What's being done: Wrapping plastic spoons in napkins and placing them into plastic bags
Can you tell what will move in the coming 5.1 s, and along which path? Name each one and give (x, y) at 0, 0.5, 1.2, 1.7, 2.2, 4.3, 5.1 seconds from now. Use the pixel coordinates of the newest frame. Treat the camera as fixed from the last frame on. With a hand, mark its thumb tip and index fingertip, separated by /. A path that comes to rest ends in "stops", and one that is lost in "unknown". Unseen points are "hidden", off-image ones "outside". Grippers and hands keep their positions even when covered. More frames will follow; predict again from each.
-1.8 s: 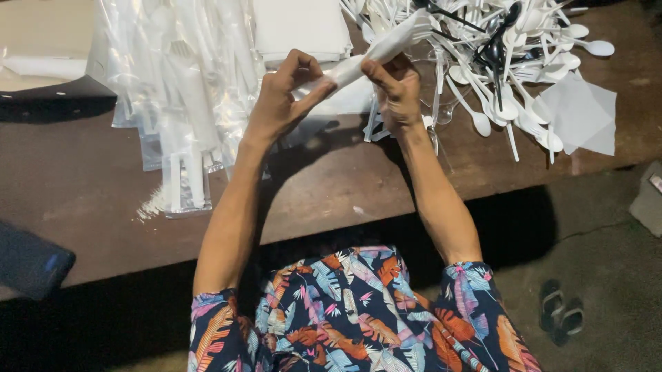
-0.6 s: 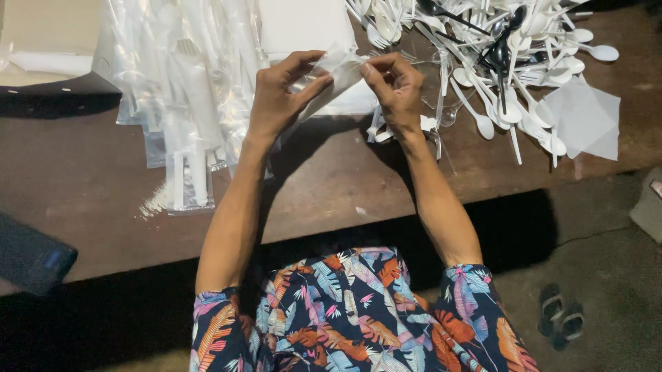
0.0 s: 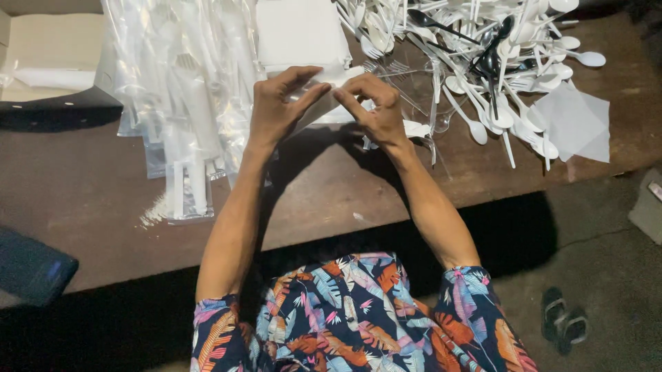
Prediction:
napkin-wrapped cutlery roll: (319, 103) (330, 136) (332, 138) (333, 135) (337, 131) (348, 58) (295, 44)
clear plastic bag: (316, 103) (328, 133) (328, 136) (329, 133) (334, 129) (343, 56) (289, 43)
paper-wrapped toothpick: hidden (395, 114) (402, 93) (377, 78) (349, 81) hidden hidden
left hand: (326, 90)/(320, 70) (353, 110)/(350, 109) (350, 103)/(348, 102) (347, 99)/(345, 99) (342, 93)/(343, 89) (344, 111)/(345, 103) (305, 105)/(288, 107)
right hand: (339, 92)/(340, 98) (392, 121)/(391, 109) (409, 82)/(412, 71) (393, 66)/(401, 57) (351, 63)/(350, 63) (379, 1)/outside (298, 55)/(303, 52)

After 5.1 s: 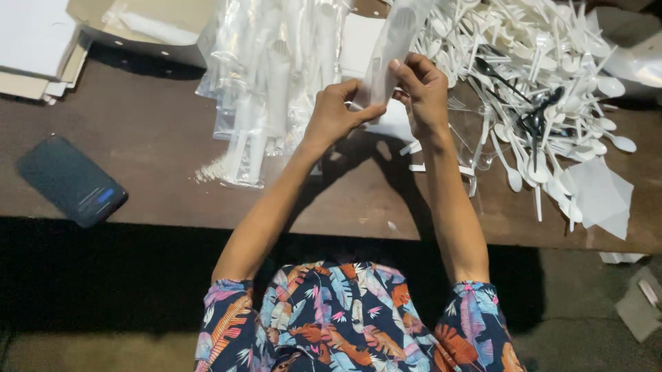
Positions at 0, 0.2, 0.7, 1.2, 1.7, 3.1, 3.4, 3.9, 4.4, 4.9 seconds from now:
napkin-wrapped cutlery roll: (391, 54) (336, 62) (278, 56) (269, 71) (271, 78) hidden hidden hidden hidden hidden
clear plastic bag: (387, 52) (333, 59) (275, 55) (266, 68) (269, 75) hidden hidden hidden hidden hidden
white paper napkin: hidden (390, 49) (390, 49) (390, 49) (390, 49) (385, 44) (386, 49) (381, 137) (376, 177) (379, 181)
left hand: (382, 108)/(366, 106) (341, 108)/(323, 110) (256, 70)/(260, 82) (256, 63)/(241, 66) (259, 63)/(248, 65) (353, 65)/(363, 66) (364, 74)/(371, 62) (366, 160)/(367, 148) (368, 195)/(372, 159) (369, 204)/(373, 158)
right hand: (391, 64)/(394, 62) (347, 52)/(350, 47) (287, 8)/(293, 1) (272, 11)/(277, 3) (266, 16)/(274, 5) (410, 77)/(407, 69) (408, 78)/(406, 76) (408, 166)/(408, 159) (388, 189)/(389, 159) (390, 193)/(392, 162)

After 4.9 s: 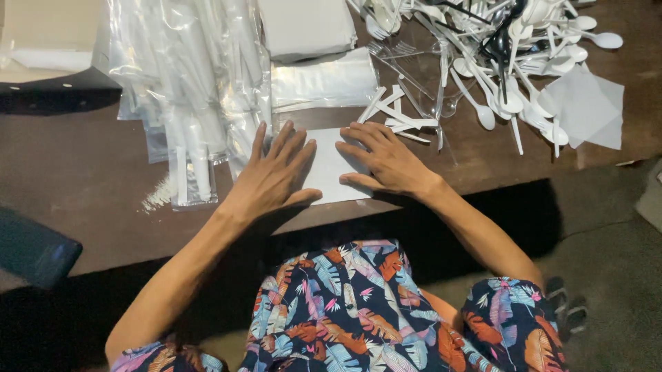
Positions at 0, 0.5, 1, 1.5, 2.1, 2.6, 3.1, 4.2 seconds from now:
white plastic spoon: hidden hidden hidden (362, 5) outside outside outside (310, 139)
white plastic fork: hidden hidden hidden hidden hidden outside (400, 6) (313, 142)
left hand: (321, 194)/(315, 143) (373, 46)/(366, 33) outside (356, 12)/(356, 1) outside outside outside (287, 118)/(287, 117)
right hand: (342, 177)/(335, 143) (433, 31)/(435, 21) (440, 20)/(449, 12) (434, 24)/(446, 10) outside outside (440, 38)/(434, 25) (343, 166)/(341, 153)

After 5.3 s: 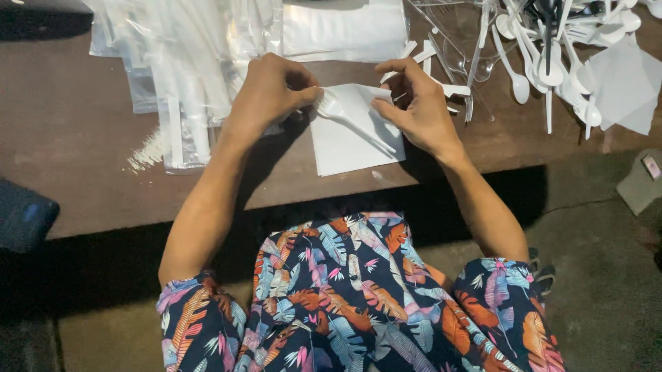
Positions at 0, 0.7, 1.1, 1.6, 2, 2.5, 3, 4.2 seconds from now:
white paper napkin: (356, 130) (344, 138) (343, 140) (349, 128) (342, 83) (332, 51) (339, 42) (345, 40)
white plastic spoon: (345, 119) (333, 110) (335, 107) (344, 103) (341, 50) (296, 26) (311, 4) (294, 41)
white plastic fork: (348, 122) (333, 113) (335, 109) (345, 105) (338, 52) (293, 28) (311, 7) (292, 42)
left hand: (315, 93)/(316, 94) (327, 91)/(315, 85) (343, 126)/(340, 89) (345, 118)/(339, 90) (350, 72)/(338, 11) (331, 35)/(315, 24) (325, 51)/(318, 27) (318, 36)/(309, 31)
right hand: (376, 102)/(379, 74) (354, 153)/(344, 145) (359, 143)/(361, 125) (360, 121)/(363, 115) (358, 85)/(359, 71) (358, 54)/(359, 36) (372, 35)/(375, 21) (372, 49)/(359, 39)

